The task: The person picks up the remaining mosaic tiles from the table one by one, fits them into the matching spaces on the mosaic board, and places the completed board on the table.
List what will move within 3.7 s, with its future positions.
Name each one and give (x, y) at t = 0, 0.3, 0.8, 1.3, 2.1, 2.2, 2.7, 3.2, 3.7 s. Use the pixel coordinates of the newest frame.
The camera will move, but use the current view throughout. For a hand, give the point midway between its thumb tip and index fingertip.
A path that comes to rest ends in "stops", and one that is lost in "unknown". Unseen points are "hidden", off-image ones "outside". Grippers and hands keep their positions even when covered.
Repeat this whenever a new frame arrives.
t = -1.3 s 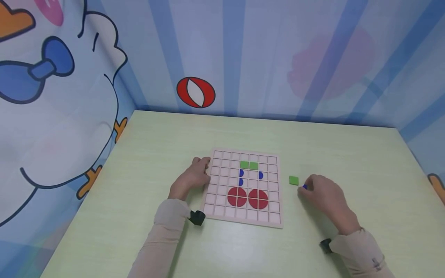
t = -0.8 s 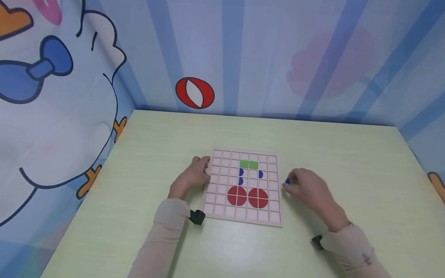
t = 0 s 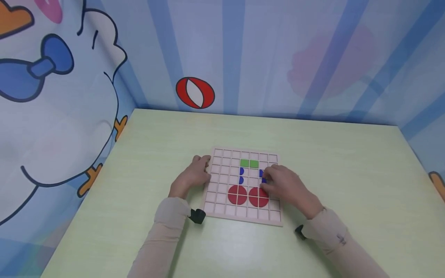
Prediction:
green square tile: (295, 178) (295, 178) hidden hidden (294, 177) (295, 178) (294, 179) (291, 177) (272, 166)
right hand: (258, 180) (256, 179) (258, 176) (265, 175) (286, 174) (288, 174) (290, 176) (287, 175) (269, 164)

